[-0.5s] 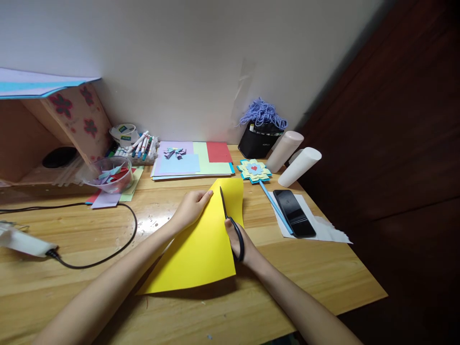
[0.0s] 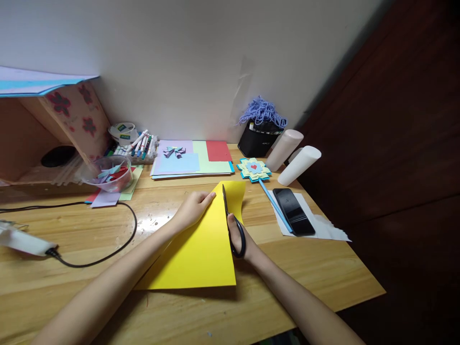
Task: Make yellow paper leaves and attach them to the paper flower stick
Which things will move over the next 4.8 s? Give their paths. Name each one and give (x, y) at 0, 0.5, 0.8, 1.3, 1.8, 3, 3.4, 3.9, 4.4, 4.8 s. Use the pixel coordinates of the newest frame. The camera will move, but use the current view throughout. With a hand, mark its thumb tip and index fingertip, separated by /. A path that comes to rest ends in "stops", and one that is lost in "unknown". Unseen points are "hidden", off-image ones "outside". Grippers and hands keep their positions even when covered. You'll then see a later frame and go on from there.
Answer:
large yellow paper sheet: (201, 251) (200, 252) (201, 254) (202, 254) (171, 232) (164, 234) stops
yellow paper strip: (235, 202) (233, 203) (236, 204) (237, 204) (234, 217) stops
black scissors: (233, 224) (231, 223) (234, 222) (233, 222) (230, 218) (251, 202) (250, 206) stops
tiny white paper scrap: hidden hidden hidden hidden hidden (235, 232) (231, 231) (200, 235) hidden hidden
left hand: (217, 193)/(211, 209) (219, 193)/(216, 208) (220, 196)/(215, 212) (220, 197)/(214, 212) (191, 186)/(186, 190) unknown
right hand: (229, 214)/(208, 217) (227, 214)/(210, 218) (231, 213)/(212, 214) (229, 213)/(214, 217) (216, 226)/(228, 223) (245, 214)/(244, 211) (233, 232)/(232, 234) (198, 227)/(200, 231) (105, 164)/(105, 168) (159, 174)/(163, 175)

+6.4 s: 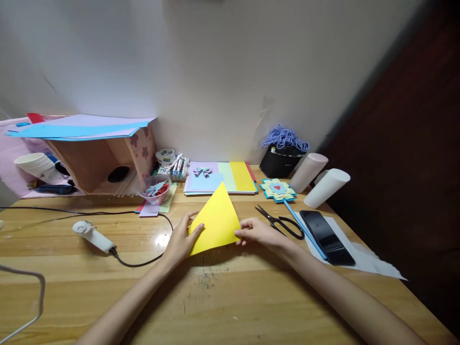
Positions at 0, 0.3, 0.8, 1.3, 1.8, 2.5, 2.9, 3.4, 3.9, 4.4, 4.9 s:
large yellow paper sheet: (215, 222) (225, 230) (219, 231) (223, 235) (225, 234) (226, 227) (221, 224) (216, 220) (218, 222) stops
left hand: (203, 227)/(199, 215) (205, 250)/(213, 230) (201, 237)/(202, 234) (199, 239)/(196, 219) (213, 259)/(218, 245) (211, 259)/(224, 248) unknown
right hand: (235, 235)/(235, 239) (237, 237)/(238, 238) (258, 231)/(252, 208) (257, 243)/(252, 248) (258, 245)/(251, 249) (260, 242)/(242, 240) (249, 246)/(245, 246) (239, 228)/(241, 232) (237, 226)/(238, 224) (238, 226)/(234, 221) (238, 227)/(234, 224)

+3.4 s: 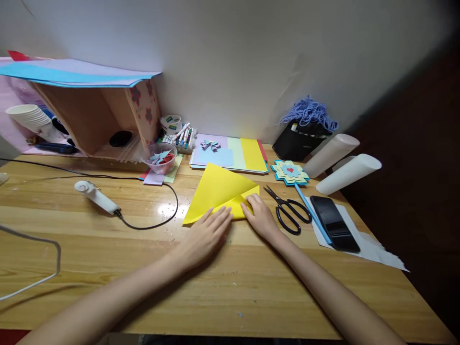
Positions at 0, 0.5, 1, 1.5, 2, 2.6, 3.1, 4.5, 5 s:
left hand: (223, 233)/(231, 216) (229, 243)/(232, 219) (229, 242)/(232, 218) (215, 241)/(221, 221) (198, 222)/(197, 218) (196, 219)/(192, 220) (187, 221)/(190, 219) (199, 223)/(193, 220) (196, 218)/(191, 222)
right hand: (244, 204)/(246, 208) (242, 202)/(243, 200) (243, 202)/(239, 197) (243, 203)/(238, 200) (242, 203)/(239, 201) (243, 203)/(239, 202) (238, 207)/(232, 203) (235, 203)/(238, 191) (237, 201)/(245, 205)

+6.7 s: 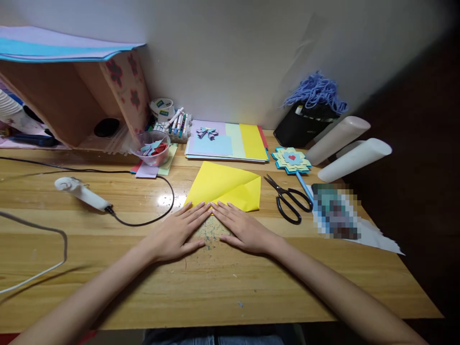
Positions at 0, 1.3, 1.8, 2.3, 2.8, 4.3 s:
large yellow paper sheet: (224, 188) (226, 190) (226, 190) (229, 191) (228, 188) (243, 195)
left hand: (205, 244)/(215, 212) (187, 242)/(198, 216) (181, 243)/(189, 218) (187, 230)/(188, 219) (232, 212)/(236, 204) (229, 208)/(247, 196)
right hand: (221, 239)/(211, 211) (235, 239)/(225, 218) (264, 225)/(250, 212) (271, 228)/(259, 218) (269, 235)/(257, 226) (263, 231)/(256, 221)

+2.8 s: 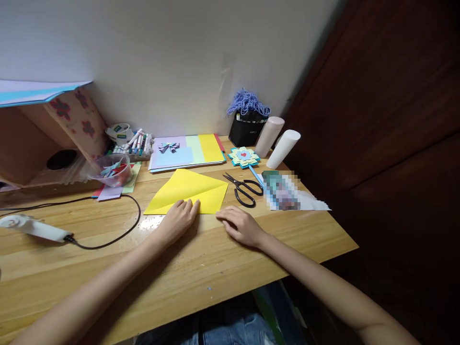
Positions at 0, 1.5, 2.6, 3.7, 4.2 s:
large yellow paper sheet: (188, 192) (201, 194) (198, 192) (199, 195) (189, 199)
left hand: (195, 212)/(199, 204) (190, 209)/(204, 195) unknown
right hand: (226, 222)/(215, 218) (222, 222)/(216, 215) (234, 217)/(230, 216) (235, 210)/(235, 212) (227, 208)/(228, 209)

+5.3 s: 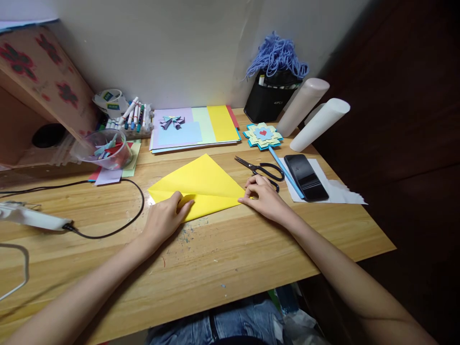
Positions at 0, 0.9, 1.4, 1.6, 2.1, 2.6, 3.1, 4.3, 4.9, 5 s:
large yellow paper sheet: (198, 187) (199, 185) (198, 187) (198, 190) (198, 190) (199, 190) (201, 190) (194, 182) (201, 199) (199, 195)
left hand: (191, 203)/(180, 207) (200, 214)/(221, 207) (183, 223)/(204, 209) (167, 228)/(190, 212) (183, 221)/(192, 205) (183, 221)/(192, 201) (184, 221)/(186, 195) (173, 230)/(186, 213) (165, 230)/(175, 219) (164, 229)/(172, 223)
right hand: (239, 198)/(248, 200) (238, 217)/(219, 211) (257, 216)/(237, 206) (262, 216)/(244, 206) (204, 238)/(185, 228) (244, 224)/(225, 217) (256, 190)/(249, 185) (222, 210)/(229, 186) (230, 206)/(221, 209) (230, 206)/(222, 209)

